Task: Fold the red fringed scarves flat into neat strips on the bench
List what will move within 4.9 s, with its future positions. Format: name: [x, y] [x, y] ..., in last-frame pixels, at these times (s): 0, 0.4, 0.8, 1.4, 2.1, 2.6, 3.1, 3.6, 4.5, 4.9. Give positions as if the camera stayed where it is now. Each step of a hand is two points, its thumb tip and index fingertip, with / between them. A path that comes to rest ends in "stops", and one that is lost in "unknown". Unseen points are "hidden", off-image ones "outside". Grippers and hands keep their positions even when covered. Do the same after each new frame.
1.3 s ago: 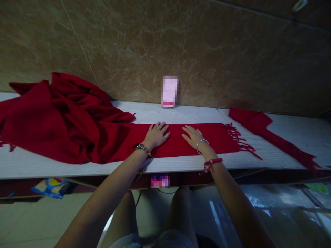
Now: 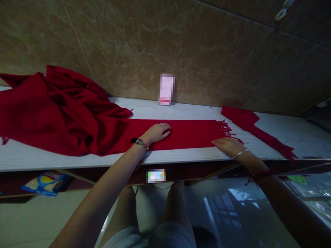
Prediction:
long red fringed scarf: [168, 139] [167, 139] [167, 139] [160, 129] [163, 134] [162, 133] [162, 133] [162, 133] [162, 133] [165, 132]
left hand: [169, 132]/[171, 130] [169, 132]/[171, 130] [169, 134]/[172, 129] [188, 147]/[191, 141] [202, 155]/[205, 148] [197, 137]/[194, 130] [194, 136]/[188, 127] stops
right hand: [218, 145]/[209, 144] [220, 144]/[211, 145] [223, 141]/[216, 142] [223, 143]/[217, 146] [229, 149]/[223, 151] [213, 138]/[210, 133] [214, 138]/[212, 131] [209, 124]/[208, 122] [212, 123]/[211, 123] [225, 122]/[223, 120]

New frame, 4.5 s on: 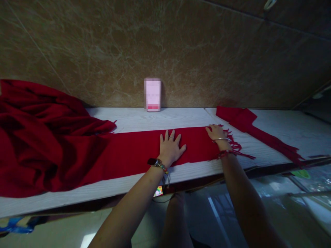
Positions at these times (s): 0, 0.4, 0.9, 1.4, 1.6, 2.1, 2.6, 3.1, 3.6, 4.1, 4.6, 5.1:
right hand: [207, 128]/[207, 127] [221, 127]/[218, 124] [232, 139]/[225, 133] [229, 145]/[220, 140] [238, 140]/[231, 134] [241, 144]/[235, 138] [241, 147]/[236, 138] [235, 148]/[228, 142] [195, 141]/[193, 133] [193, 142]/[192, 134] [171, 143]/[170, 132] [190, 144]/[186, 135]

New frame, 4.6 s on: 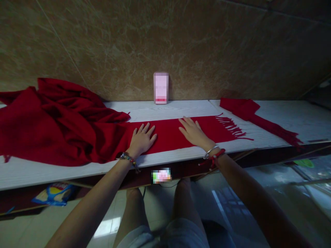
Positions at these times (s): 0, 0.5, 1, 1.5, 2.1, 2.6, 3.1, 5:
right hand: [180, 129]/[178, 121] [196, 132]/[192, 125] [199, 121]/[197, 115] [181, 127]/[179, 121] [205, 120]/[206, 116] [204, 120]/[206, 116] [172, 124]/[170, 117] [197, 118]/[197, 112]

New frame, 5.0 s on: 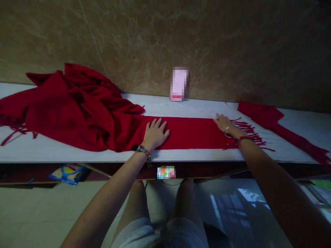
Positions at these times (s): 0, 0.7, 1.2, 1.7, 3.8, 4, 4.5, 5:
right hand: [213, 119]/[213, 113] [186, 126]/[183, 119] [200, 125]/[198, 119] [222, 119]/[219, 115] unknown

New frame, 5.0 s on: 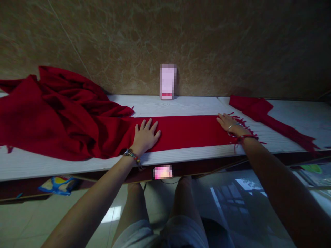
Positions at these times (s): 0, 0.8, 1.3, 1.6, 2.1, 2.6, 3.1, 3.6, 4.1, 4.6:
long red fringed scarf: [167, 133] [167, 133] [167, 133] [169, 133] [170, 134] [174, 134] [173, 133] [191, 119] [214, 128] [207, 136]
left hand: [160, 130]/[157, 122] [174, 127]/[173, 119] [174, 120]/[176, 115] [177, 119]/[176, 118] [179, 118]/[180, 117] [184, 118]/[185, 116] [181, 117]/[182, 115] [203, 95]/[207, 92] [231, 108]/[231, 106] [229, 118]/[227, 113]

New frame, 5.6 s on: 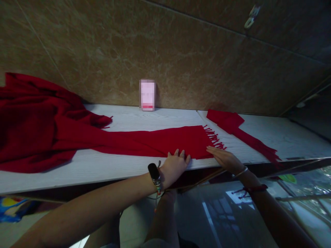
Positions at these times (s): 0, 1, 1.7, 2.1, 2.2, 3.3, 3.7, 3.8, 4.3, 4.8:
long red fringed scarf: [158, 143] [153, 144] [149, 141] [149, 141] [149, 141] [148, 134] [146, 141] [146, 141] [143, 140] [143, 140]
left hand: [181, 162]/[188, 158] [183, 160]/[185, 161] [187, 142]/[185, 133] [188, 139]/[186, 131] [188, 140]/[186, 131] [172, 142]/[172, 144] [171, 155]/[172, 157] [169, 156]/[171, 158] [156, 151]/[167, 146] [180, 142]/[180, 134]
right hand: [214, 155]/[204, 152] [217, 157]/[207, 157] [188, 138]/[186, 132] [198, 135]/[197, 129] [201, 135]/[199, 129] [189, 153]/[184, 145] [195, 158]/[187, 152] [197, 158]/[189, 151] [202, 154]/[196, 146] [186, 136]/[185, 130]

